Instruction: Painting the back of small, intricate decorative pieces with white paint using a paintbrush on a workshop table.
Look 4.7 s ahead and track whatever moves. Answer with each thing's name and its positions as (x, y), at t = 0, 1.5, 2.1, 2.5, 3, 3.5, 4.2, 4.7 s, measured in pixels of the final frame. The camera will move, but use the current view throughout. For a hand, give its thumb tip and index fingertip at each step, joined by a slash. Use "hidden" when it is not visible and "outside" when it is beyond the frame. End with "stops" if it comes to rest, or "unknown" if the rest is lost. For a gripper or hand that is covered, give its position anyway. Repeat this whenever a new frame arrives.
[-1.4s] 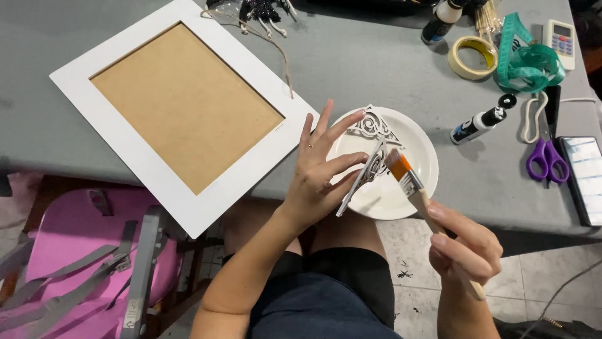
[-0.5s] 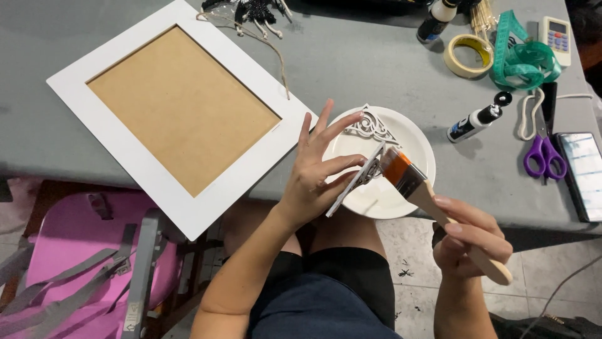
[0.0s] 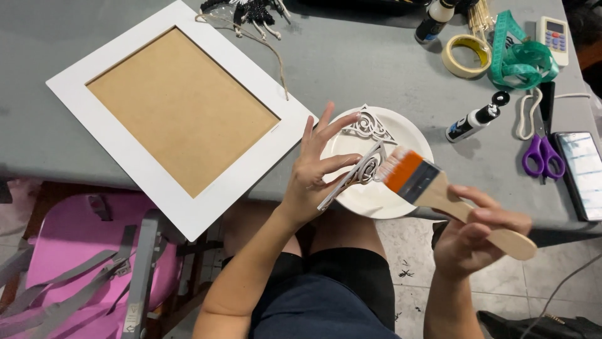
wooden paintbrush with orange bristles: (448, 201) (435, 218) (438, 223) (426, 215) (430, 222) (429, 219) (428, 222) (424, 217)
right hand: (484, 228)/(488, 214) (455, 255)/(466, 243) (455, 257)/(468, 249) (434, 244)/(450, 241) (438, 254)/(451, 249) (440, 253)/(449, 248) (432, 256)/(442, 250) (431, 250)/(441, 246)

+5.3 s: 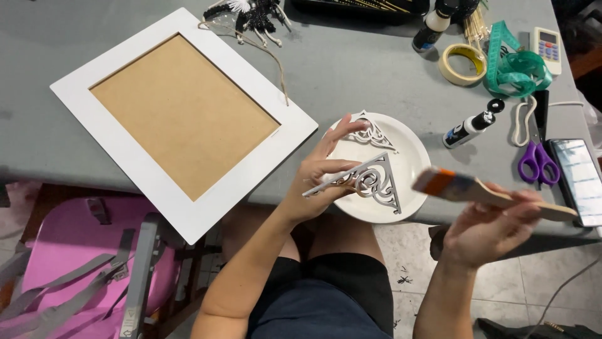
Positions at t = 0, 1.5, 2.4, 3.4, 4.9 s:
wooden paintbrush with orange bristles: (484, 193) (431, 242) (442, 234) (467, 234) (477, 228)
left hand: (360, 180)/(371, 170) (359, 174)/(365, 171) (369, 186)/(370, 186) (362, 189)/(364, 187) (361, 178)/(362, 180)
right hand: (533, 211)/(517, 198) (436, 277)/(449, 266) (450, 271)/(451, 242) (514, 266)/(500, 244) (532, 244)/(507, 230)

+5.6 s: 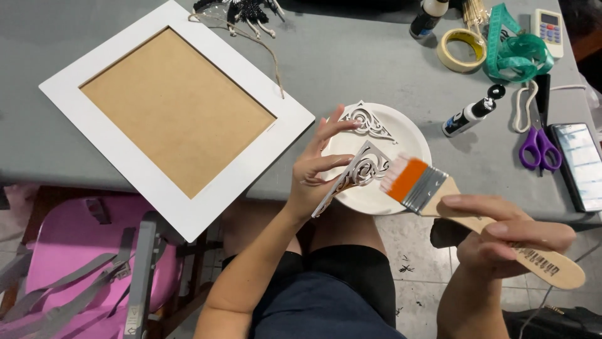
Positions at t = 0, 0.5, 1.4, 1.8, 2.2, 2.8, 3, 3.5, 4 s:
wooden paintbrush with orange bristles: (468, 213) (460, 207) (442, 211) (441, 200) (442, 201) (440, 207) (440, 207) (446, 206) (452, 207)
right hand: (503, 253)/(507, 225) (487, 250)/(498, 224) (468, 245)/(473, 231) (472, 231)/(472, 210) (462, 236)/(474, 225) (471, 245)/(485, 232) (468, 240)/(481, 226) (496, 231)/(488, 221) (499, 232)/(493, 220)

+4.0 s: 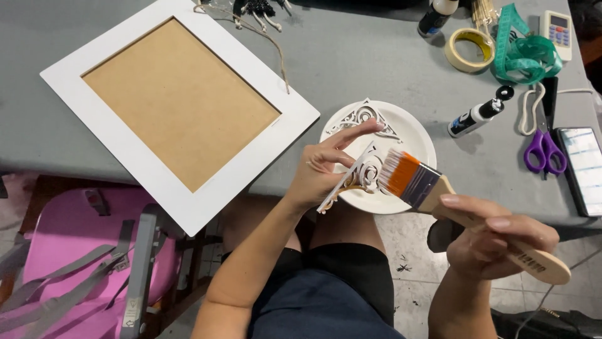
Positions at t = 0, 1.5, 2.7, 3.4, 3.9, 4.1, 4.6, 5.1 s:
wooden paintbrush with orange bristles: (458, 209) (430, 221) (436, 219) (457, 223) (500, 214) (457, 207) (446, 211) (433, 187)
white ornate corner piece: (361, 172) (358, 167) (373, 162) (374, 165) (374, 165) (365, 165) (368, 163) (353, 159)
left hand: (365, 178)/(363, 171) (363, 170)/(360, 159) (366, 171)/(375, 163) (364, 171)/(375, 161) (365, 168)/(374, 160) (371, 174)/(379, 160) (366, 172)/(370, 154) (363, 172)/(368, 152)
right hand: (507, 235)/(501, 223) (452, 254)/(460, 237) (472, 249)/(438, 222) (486, 235)/(455, 219) (559, 230)/(551, 215) (498, 245)/(502, 215) (475, 225)/(489, 219) (458, 214)/(476, 198)

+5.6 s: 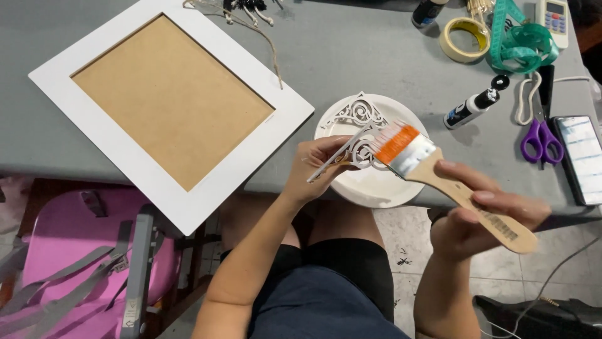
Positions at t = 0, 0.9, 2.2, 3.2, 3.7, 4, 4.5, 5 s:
white ornate corner piece: (357, 152) (351, 153) (354, 143) (339, 136) (336, 139) (309, 124) (299, 121) (306, 122)
white paint bottle with black flip cap: (471, 108) (471, 108) (471, 108) (471, 108) (475, 102) (453, 110) (395, 162) (395, 146)
left hand: (358, 162)/(361, 143) (356, 165)/(359, 139) (351, 157)/(352, 133) (330, 150)/(336, 127) (336, 145)/(332, 130) (317, 131)/(307, 118) (307, 129)/(296, 118) (312, 132)/(302, 120)
right hand: (468, 217)/(476, 184) (455, 200)/(471, 184) (462, 193)/(475, 190) (476, 158)/(493, 159) (446, 124)/(477, 96) (450, 114)/(447, 102) (397, 162)/(378, 159) (403, 128)/(392, 131)

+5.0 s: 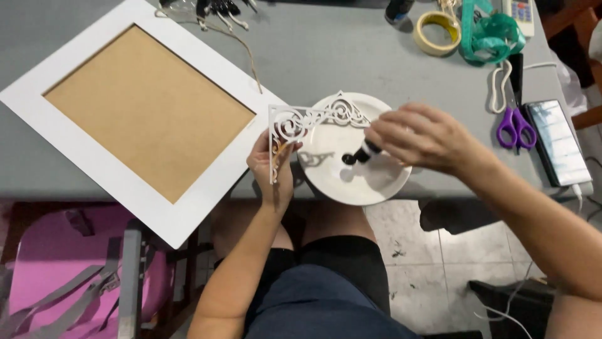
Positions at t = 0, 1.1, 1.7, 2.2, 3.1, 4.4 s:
wooden paintbrush with orange bristles: (427, 141) (427, 141) (427, 141) (451, 139) (380, 188) (366, 202)
white ornate corner piece: (288, 126) (290, 129) (307, 133) (310, 132) (310, 134) (342, 144)
white paint bottle with black flip cap: (373, 146) (385, 141) (450, 89) stops
left hand: (295, 136)/(284, 125) (297, 138)/(286, 126) (309, 149)/(296, 126) (313, 146)/(303, 126) (313, 144)/(305, 131) (340, 157)/(337, 136)
right hand: (382, 127)/(372, 130) (389, 146)/(379, 129) (448, 108)/(477, 76) (456, 154)/(457, 140) (400, 220)/(412, 215) (418, 223)/(427, 221)

